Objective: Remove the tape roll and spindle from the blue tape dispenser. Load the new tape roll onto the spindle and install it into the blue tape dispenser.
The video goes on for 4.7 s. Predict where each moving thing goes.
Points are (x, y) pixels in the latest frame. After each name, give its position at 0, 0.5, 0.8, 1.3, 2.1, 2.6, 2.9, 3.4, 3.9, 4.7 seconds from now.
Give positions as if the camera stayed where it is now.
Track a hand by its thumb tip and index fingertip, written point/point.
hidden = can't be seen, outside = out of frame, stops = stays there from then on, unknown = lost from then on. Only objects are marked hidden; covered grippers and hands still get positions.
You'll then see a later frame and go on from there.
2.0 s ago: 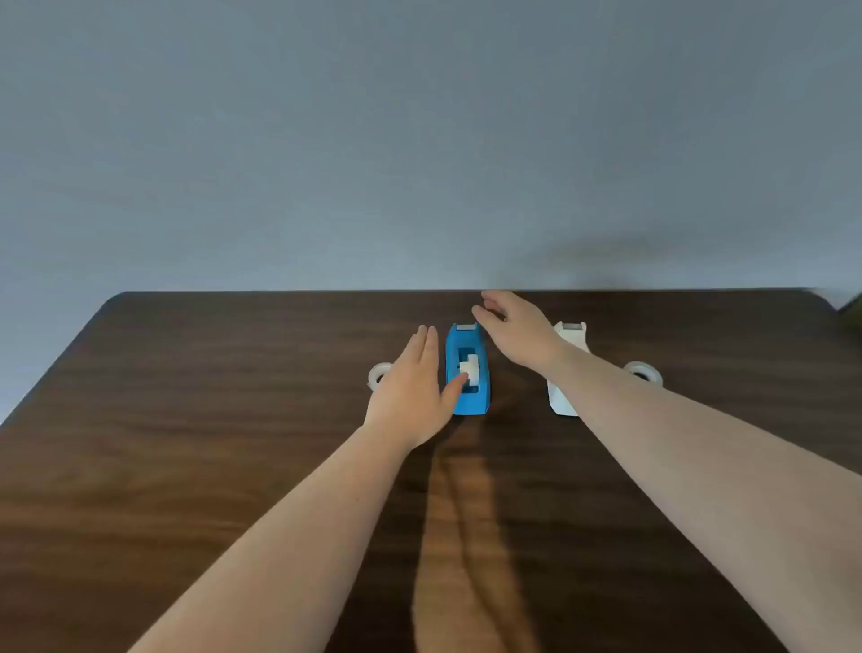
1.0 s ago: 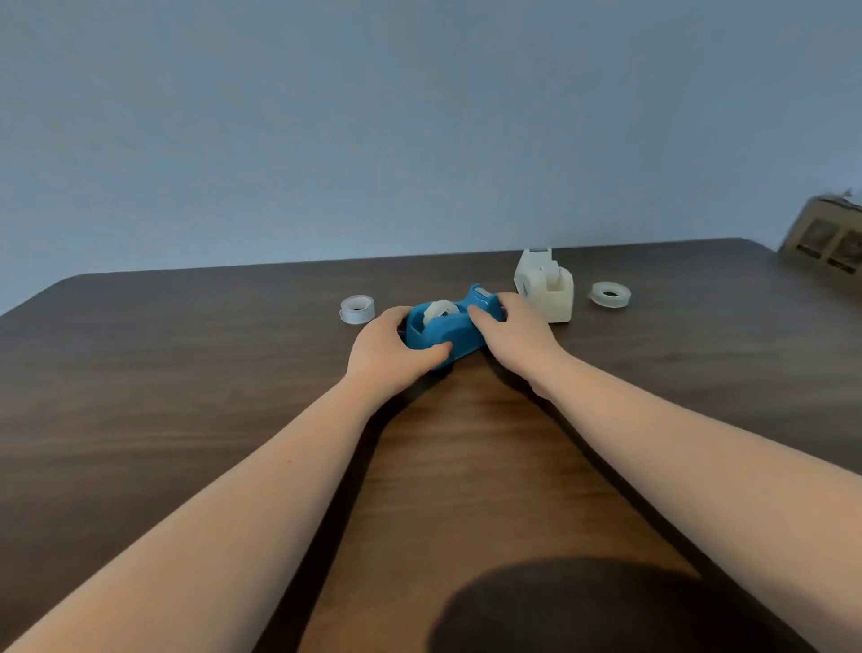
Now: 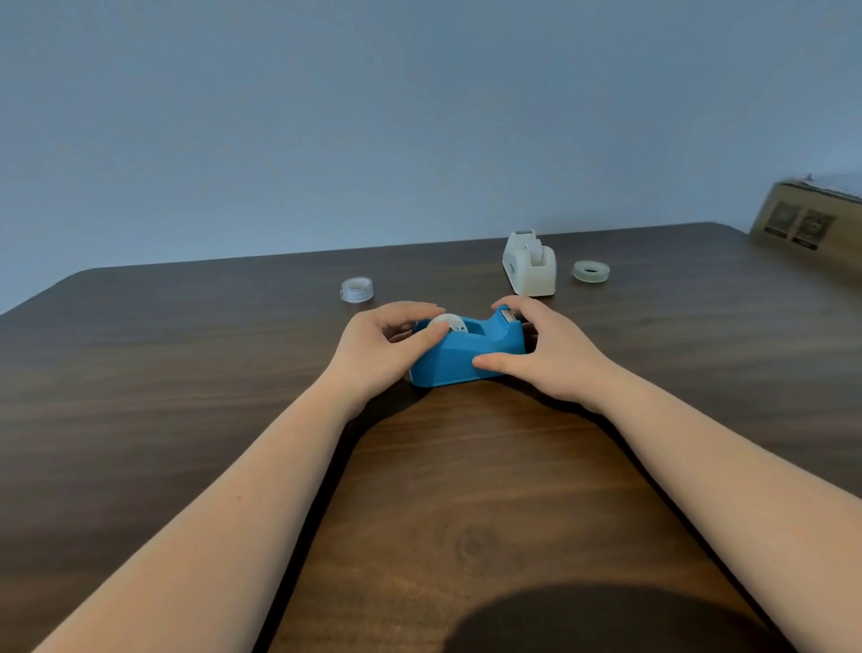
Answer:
thin empty white tape core: (448, 324) (453, 321) (433, 304) (463, 320) (401, 329) (388, 373) stops
cream plastic spindle: (453, 329) (451, 325) (433, 307) (461, 321) (484, 300) (470, 282) (448, 259) (457, 258) (462, 261) (447, 284)
clear tape roll with printed core: (357, 289) (357, 289) (357, 289) (357, 289) (357, 289) (357, 289) (357, 289) (358, 288) (391, 271) (436, 296)
left hand: (443, 323)/(447, 308) (443, 309)/(454, 305) (422, 289)/(428, 277) (449, 308)/(457, 305) (396, 317)/(399, 313) (359, 309)/(358, 315) (374, 290)/(355, 263) (368, 285)/(336, 267) (408, 275)/(377, 248) (457, 315)/(437, 265)
right hand: (474, 355)/(486, 302) (475, 355)/(486, 308) (474, 355)/(485, 305) (486, 285)/(462, 293) (490, 294)/(479, 273) (474, 275)/(466, 252) (452, 253)/(446, 232) (462, 252)/(460, 232) (464, 255)/(463, 234) (450, 286)/(444, 259)

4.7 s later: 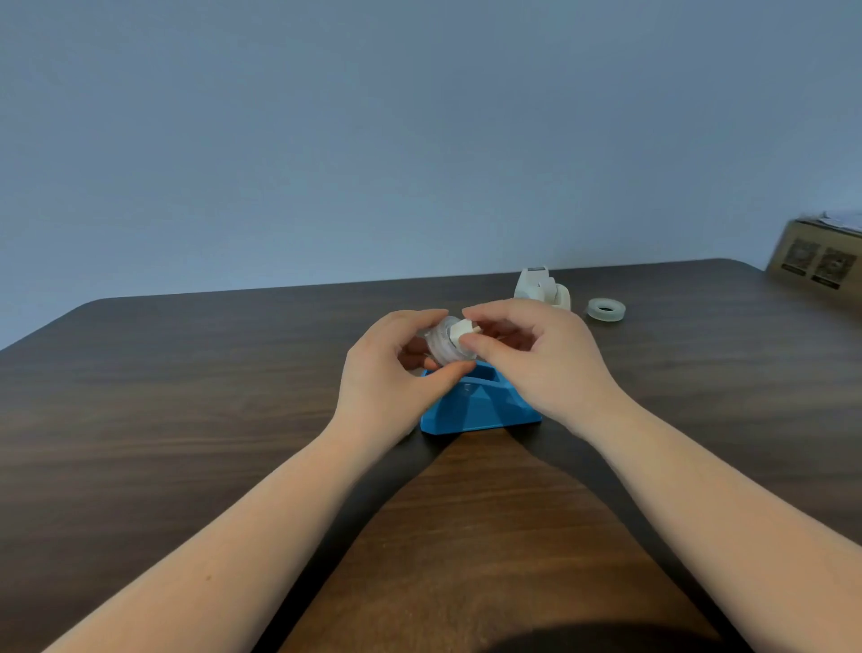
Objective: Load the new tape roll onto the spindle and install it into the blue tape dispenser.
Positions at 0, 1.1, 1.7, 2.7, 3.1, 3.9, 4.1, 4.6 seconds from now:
cream plastic spindle: (462, 333) (456, 334) (454, 346) (466, 358) (462, 362) (462, 369) stops
clear tape roll with printed core: (448, 341) (459, 330) (449, 340) (465, 353) (461, 357) (461, 366) stops
left hand: (470, 363)/(451, 310) (461, 351)/(444, 289) (446, 342)/(446, 318) (469, 354)/(465, 325) (462, 358)/(458, 325) (456, 367)/(463, 345) (458, 372)/(460, 349) (463, 386)/(457, 338)
right hand: (465, 332)/(457, 304) (459, 338)/(451, 308) (465, 345)/(453, 314) (482, 321)/(469, 300) (478, 329)/(467, 305) (472, 345)/(460, 320) (472, 346)/(460, 322) (483, 344)/(469, 321)

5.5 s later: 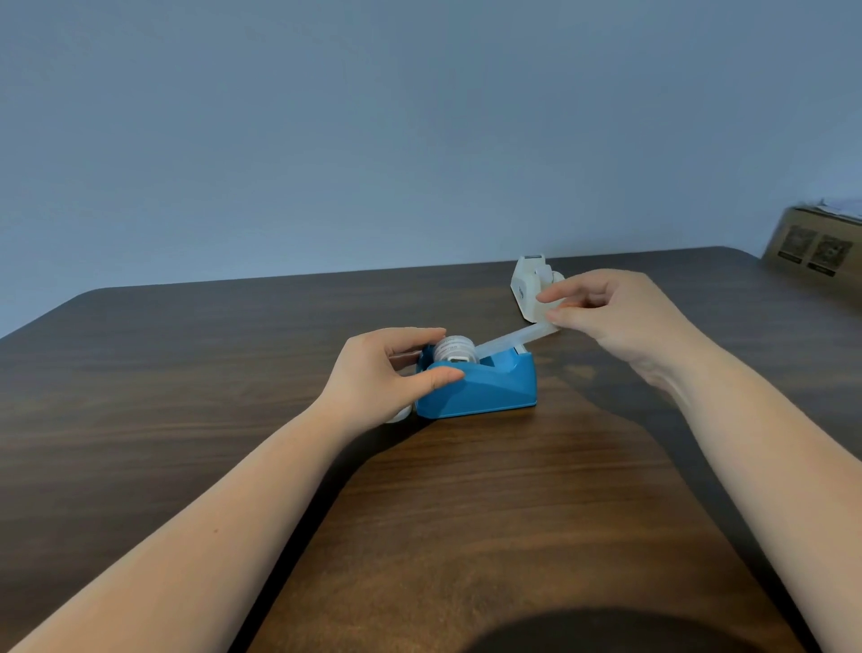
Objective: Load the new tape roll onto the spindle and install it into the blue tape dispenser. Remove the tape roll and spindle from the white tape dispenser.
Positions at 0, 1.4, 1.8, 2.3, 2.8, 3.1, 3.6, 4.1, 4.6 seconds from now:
blue tape dispenser: (478, 384) (475, 383) (450, 371) (444, 362) (432, 337) (423, 319) (410, 293) (408, 289) (423, 291)
thin empty white tape core: (399, 416) (399, 416) (399, 416) (378, 380) (378, 345) (371, 325) (369, 301) stops
clear tape roll with printed core: (455, 351) (458, 352) (448, 352) (448, 344) (436, 321) (427, 304) (413, 281) (410, 276) hidden
left hand: (456, 373)/(446, 326) (479, 369)/(447, 336) (425, 415)/(401, 348) (401, 389)/(382, 348) (397, 348)/(373, 324) (388, 327)/(366, 306) (382, 303)/(363, 283) (378, 302)/(365, 277) (427, 254)/(427, 225)
right hand: (546, 309)/(534, 295) (526, 364)/(522, 361) (443, 407)/(464, 383) (433, 392)/(461, 349) (426, 363)/(446, 333) (420, 344)/(439, 317) (409, 315)/(424, 291) (409, 315)/(427, 297) (554, 220)/(553, 239)

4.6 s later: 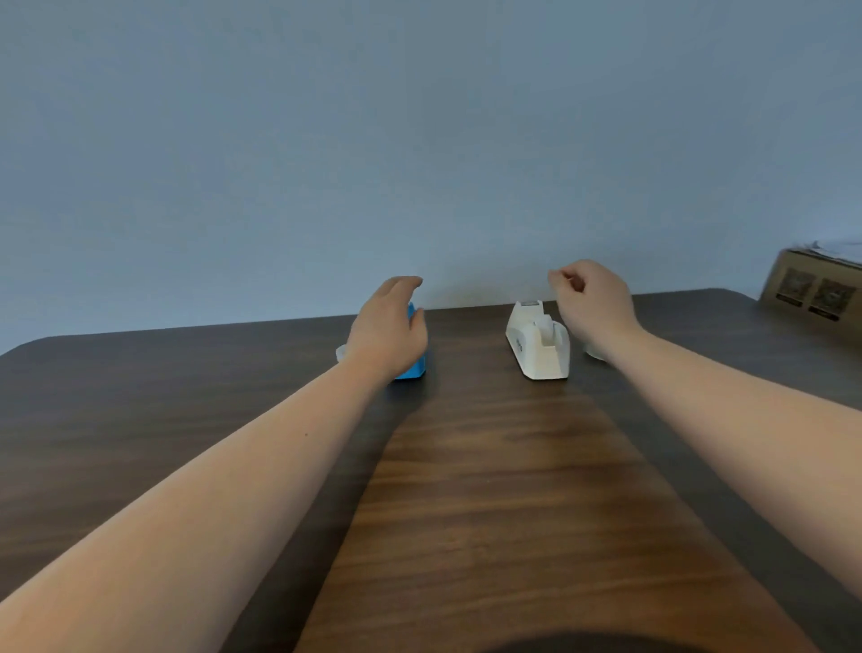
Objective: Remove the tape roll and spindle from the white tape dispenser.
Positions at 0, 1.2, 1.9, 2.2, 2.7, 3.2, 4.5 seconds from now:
white tape dispenser: (537, 342) (548, 380) (545, 429) stops
wide empty white tape core: (544, 330) (531, 360) (519, 393) (520, 395) (507, 394) hidden (546, 366)
left hand: (417, 306)/(417, 273) (565, 382)/(539, 362) (550, 403)/(530, 375) (536, 392)/(532, 381) (532, 388)/(531, 381) (535, 383)/(520, 383) (551, 357)/(540, 347)
right hand: (556, 268)/(554, 288) (566, 310)/(572, 359) (556, 435)/(557, 386) (557, 436)/(558, 391) (557, 436)/(558, 387) (557, 437)/(558, 383) (558, 363)/(553, 357)

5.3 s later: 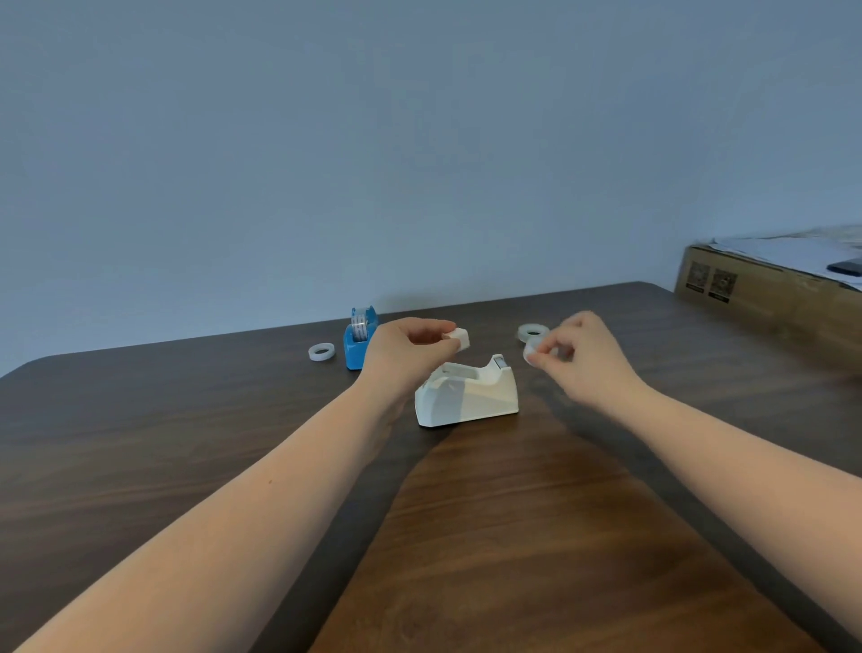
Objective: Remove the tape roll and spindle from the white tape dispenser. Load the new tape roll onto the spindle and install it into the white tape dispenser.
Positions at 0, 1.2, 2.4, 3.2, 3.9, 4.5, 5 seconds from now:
wide empty white tape core: (536, 350) (547, 397) stops
white plastic spindle: (458, 338) (455, 333) (455, 326) (460, 334) (457, 338) (455, 347) (456, 357)
yellowish tape roll: (532, 333) (531, 336) (468, 322) (458, 329) (456, 334) (454, 343) (455, 353)
right hand: (529, 349)/(536, 361) (517, 339)/(524, 310) (469, 328)/(449, 313) (476, 325)/(456, 321) (460, 343)/(454, 325) (467, 323)/(462, 318) (453, 324)/(475, 344)

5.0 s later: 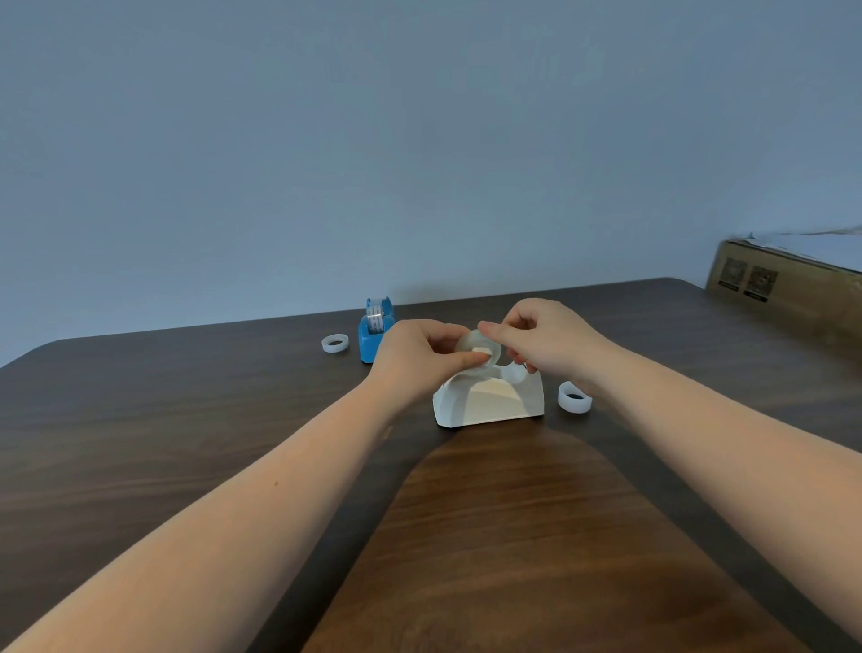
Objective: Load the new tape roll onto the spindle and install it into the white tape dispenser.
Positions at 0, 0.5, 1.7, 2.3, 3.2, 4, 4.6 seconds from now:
white tape dispenser: (488, 396) (488, 396) (488, 396) (489, 395) (487, 396) (490, 385) (489, 350)
wide empty white tape core: (575, 397) (575, 397) (575, 397) (575, 397) (575, 397) (556, 384) (529, 353)
white plastic spindle: (480, 354) (467, 361) (470, 371) (474, 371) (474, 372) (489, 372) hidden
yellowish tape roll: (478, 350) (465, 356) (469, 366) (472, 364) (471, 365) (481, 369) (487, 338)
left hand: (487, 352)/(479, 333) (473, 355)/(464, 336) (482, 375)/(463, 353) (482, 375)/(460, 354) (483, 374)/(458, 359) (506, 398)/(466, 376) (507, 353)/(471, 340)
right hand: (477, 319)/(499, 341) (476, 328)/(482, 342) (491, 346)/(498, 355) (547, 341)/(550, 349) (530, 372)/(542, 371) (546, 385)/(548, 367) (519, 351)/(530, 335)

